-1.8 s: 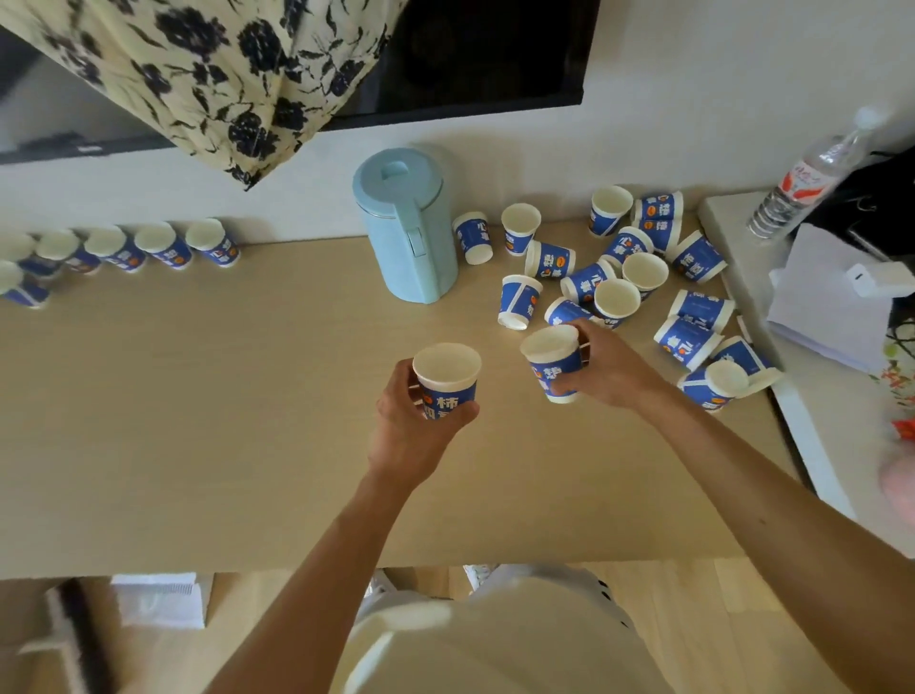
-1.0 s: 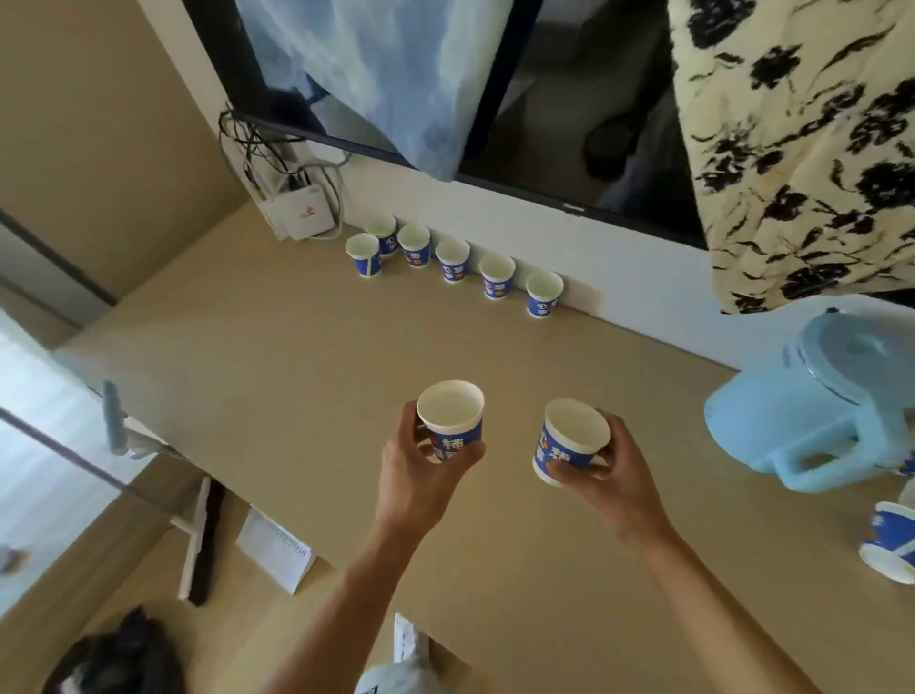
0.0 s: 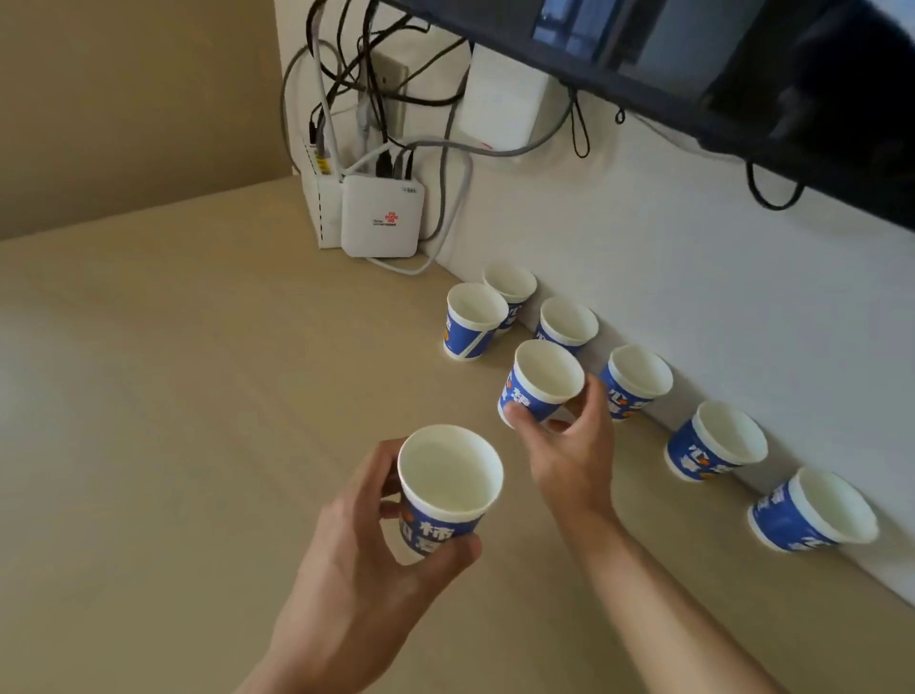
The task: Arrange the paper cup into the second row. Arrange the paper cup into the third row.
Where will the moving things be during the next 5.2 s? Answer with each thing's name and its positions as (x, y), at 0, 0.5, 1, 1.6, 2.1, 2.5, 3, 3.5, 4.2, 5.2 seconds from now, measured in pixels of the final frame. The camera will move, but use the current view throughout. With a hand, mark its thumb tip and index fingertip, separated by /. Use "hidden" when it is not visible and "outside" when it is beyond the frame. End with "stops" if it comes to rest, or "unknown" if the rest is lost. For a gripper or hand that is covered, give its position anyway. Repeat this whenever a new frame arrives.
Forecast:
blue and white paper cup: (540, 384) (530, 370) stops
blue and white paper cup: (446, 489) (444, 452) (454, 449) (560, 459) (615, 435) (613, 422) stops
left hand: (473, 554)/(452, 468) (465, 508)/(448, 434) (475, 501)/(457, 431) (569, 516)/(550, 434) (568, 526)/(532, 438) (565, 515)/(531, 431) (594, 558)/(548, 466) outside unknown
right hand: (509, 403)/(552, 370) (499, 390)/(545, 364) (500, 386)/(546, 365) (533, 524)/(563, 440) (577, 459)/(618, 430) (575, 446)/(619, 423) (596, 503)/(650, 462) outside unknown

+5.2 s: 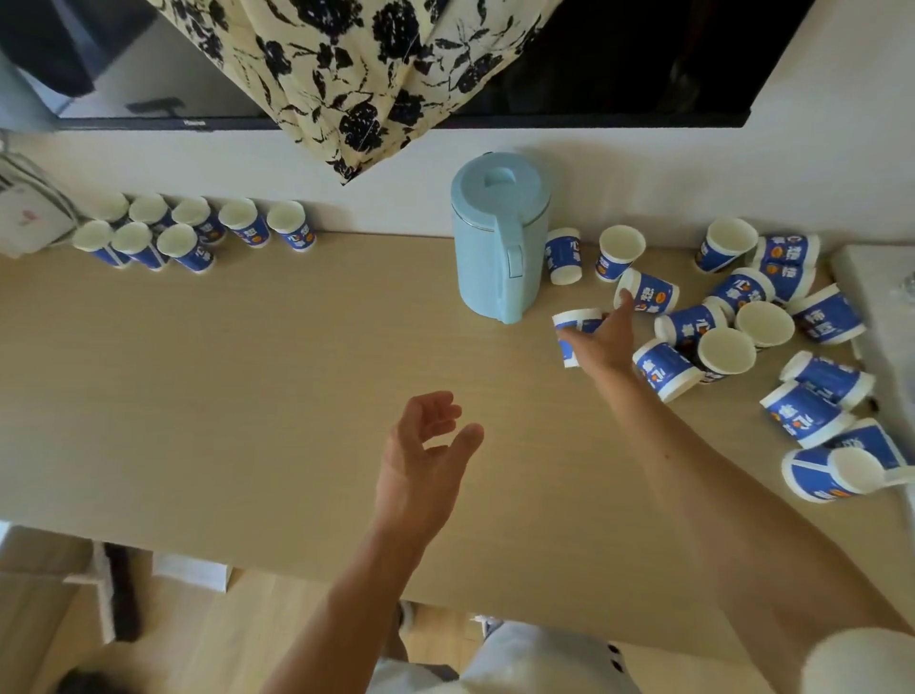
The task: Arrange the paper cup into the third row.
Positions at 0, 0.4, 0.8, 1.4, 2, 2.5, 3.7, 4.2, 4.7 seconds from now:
blue and white paper cup: (578, 336) (506, 398) (487, 407) (465, 424) (473, 423) (409, 416) (135, 317) (165, 315) (159, 319)
blue and white paper cup: (666, 368) (666, 368) (666, 368) (632, 391) (617, 416) (585, 405) (192, 273) (211, 263) (215, 255)
left hand: (475, 426)/(456, 399) (540, 430)/(484, 355) (522, 433)/(479, 374) (501, 447)/(460, 391) (508, 445)/(467, 390) (445, 437)/(410, 391) (172, 328)/(145, 304) (193, 325)/(171, 303) (189, 331)/(169, 307)
right hand: (559, 327)/(621, 292) (504, 421)/(522, 331) (618, 378)/(658, 337) (628, 411)/(634, 374) (587, 444)/(638, 373) (558, 421)/(588, 393) (216, 290)/(235, 266) (226, 274)/(242, 252) (227, 269)/(245, 248)

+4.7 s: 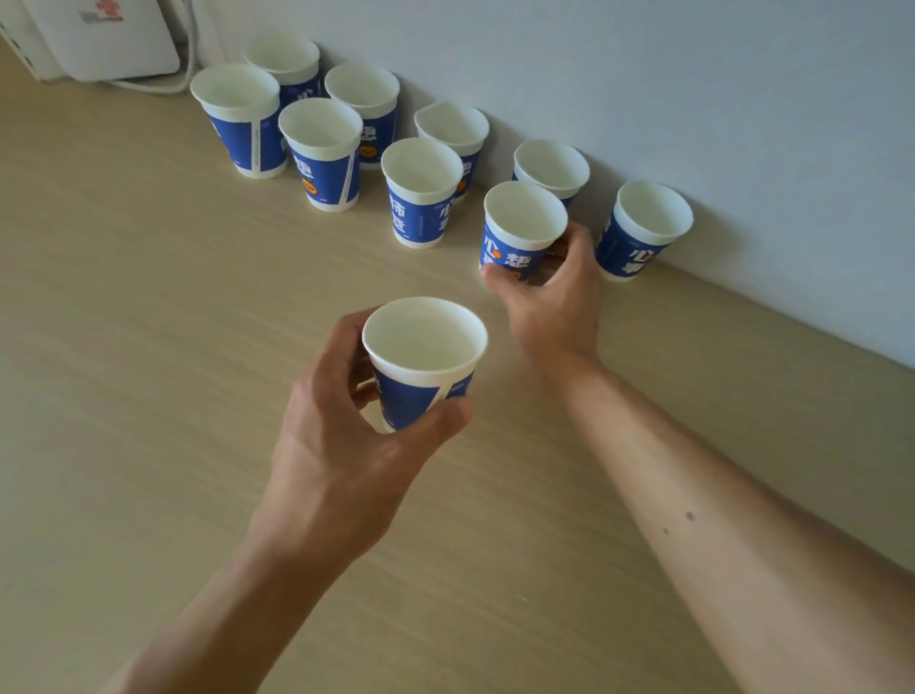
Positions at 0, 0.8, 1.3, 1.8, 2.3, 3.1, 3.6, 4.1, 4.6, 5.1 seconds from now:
blue and white paper cup: (423, 361) (580, 323) (633, 283) (623, 276) (608, 282) stops
left hand: (464, 408)/(427, 323) (612, 382)/(575, 289) (601, 399)/(550, 325) (612, 411)/(563, 338) (772, 506)/(665, 392) unknown
right hand: (491, 264)/(538, 237) (542, 397)/(567, 299) (593, 327)/(630, 282) (584, 316)/(620, 289) (701, 436)/(759, 380) unknown

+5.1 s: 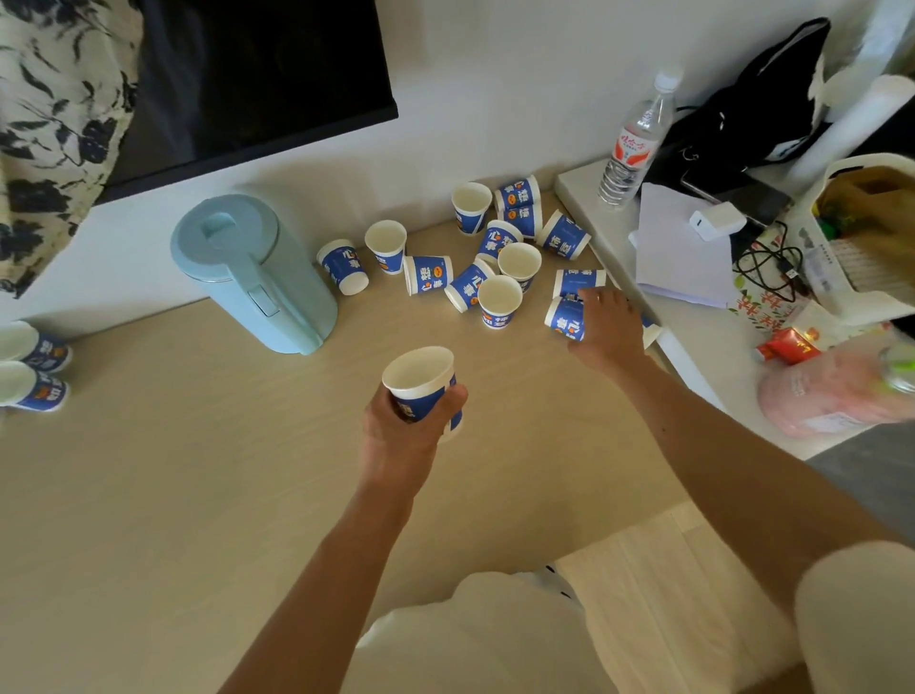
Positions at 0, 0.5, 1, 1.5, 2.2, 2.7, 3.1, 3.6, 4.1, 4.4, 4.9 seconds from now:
blue and white paper cup: (425, 389) (376, 404) (275, 446) outside outside outside outside outside outside outside outside
blue and white paper cup: (568, 319) (534, 350) (432, 367) (216, 440) outside outside outside outside outside outside outside
left hand: (458, 387)/(440, 372) (420, 398)/(404, 386) (347, 430)/(334, 419) (79, 517)/(35, 515) outside outside outside outside outside outside outside
right hand: (568, 344)/(586, 300) (532, 375)/(550, 339) (426, 379)/(436, 327) (217, 459)/(227, 401) outside outside outside outside outside outside outside

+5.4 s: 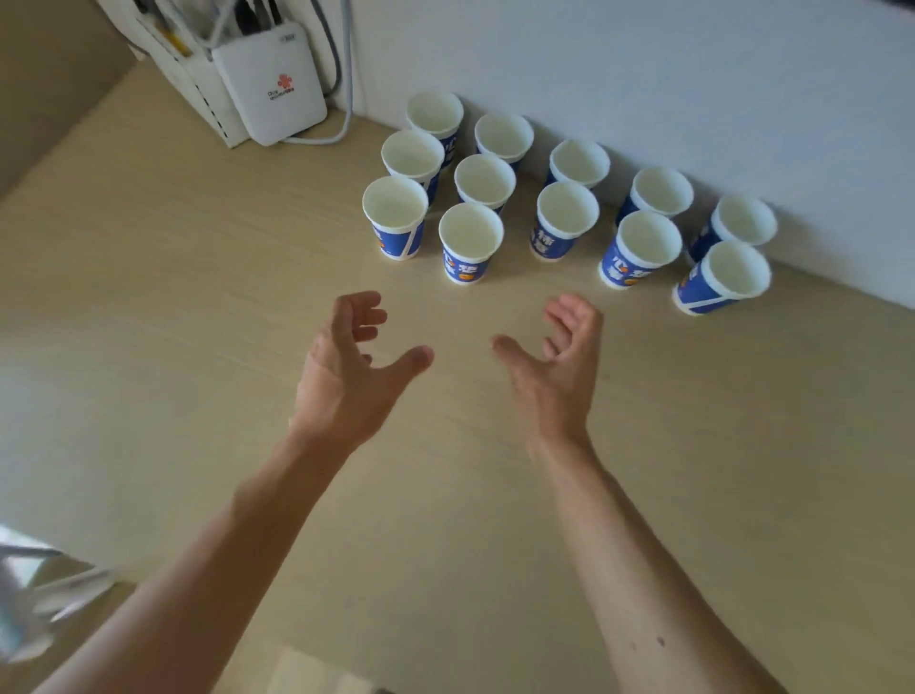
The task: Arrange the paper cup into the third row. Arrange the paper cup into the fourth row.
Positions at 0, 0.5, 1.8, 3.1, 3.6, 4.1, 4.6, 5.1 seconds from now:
left hand: (427, 349)/(379, 296) (750, 636)/(669, 533) outside outside outside outside outside outside
right hand: (489, 339)/(553, 296) (864, 644)/outside outside outside outside outside outside outside

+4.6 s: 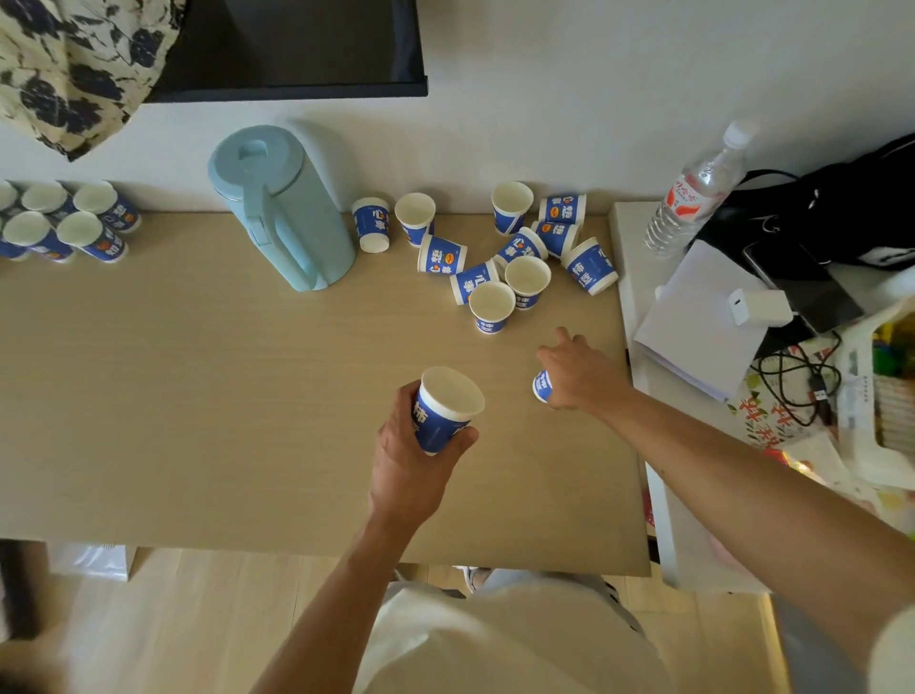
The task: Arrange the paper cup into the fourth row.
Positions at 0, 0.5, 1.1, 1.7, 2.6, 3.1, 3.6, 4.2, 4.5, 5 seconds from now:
blue and white paper cup: (445, 409) (428, 413) (249, 468) outside outside outside outside outside outside outside
blue and white paper cup: (546, 385) (553, 383) (446, 381) outside outside outside outside outside outside outside
left hand: (473, 433)/(437, 390) (460, 434)/(422, 396) (323, 455)/(282, 442) outside outside outside outside outside outside outside
right hand: (560, 393)/(553, 363) (525, 413)/(580, 360) (423, 409)/(446, 369) outside outside outside outside outside outside outside

